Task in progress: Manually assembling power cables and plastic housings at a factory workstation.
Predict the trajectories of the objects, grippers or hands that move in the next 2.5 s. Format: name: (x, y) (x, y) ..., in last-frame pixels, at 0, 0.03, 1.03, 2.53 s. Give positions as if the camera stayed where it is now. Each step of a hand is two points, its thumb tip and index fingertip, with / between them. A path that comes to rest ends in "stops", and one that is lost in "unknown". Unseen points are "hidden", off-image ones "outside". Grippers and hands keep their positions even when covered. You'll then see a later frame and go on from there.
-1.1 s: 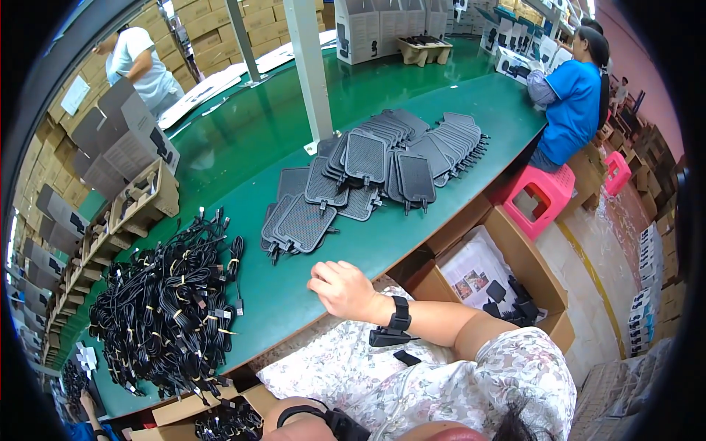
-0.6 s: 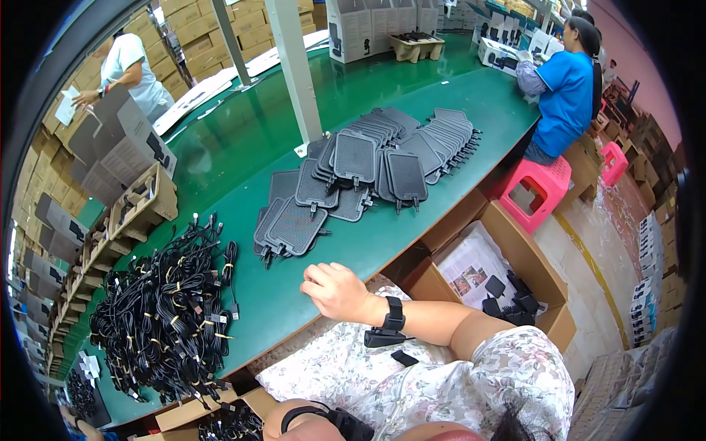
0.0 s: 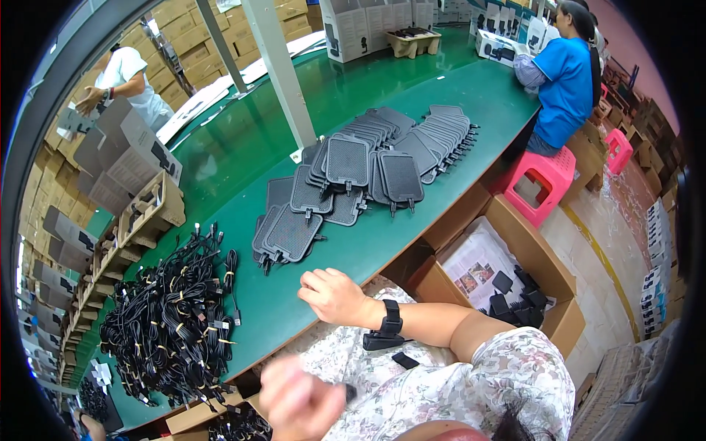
dark gray flat plastic panel: (293, 234) (293, 234) (293, 234) (171, 152)
left hand: (343, 396)/(321, 395) (328, 365)/(322, 361) (280, 306)/(277, 296) (258, 315)/(247, 304)
right hand: (309, 299)/(309, 296) (310, 298)/(310, 295) (318, 258)/(307, 257) (168, 151)/(174, 141)

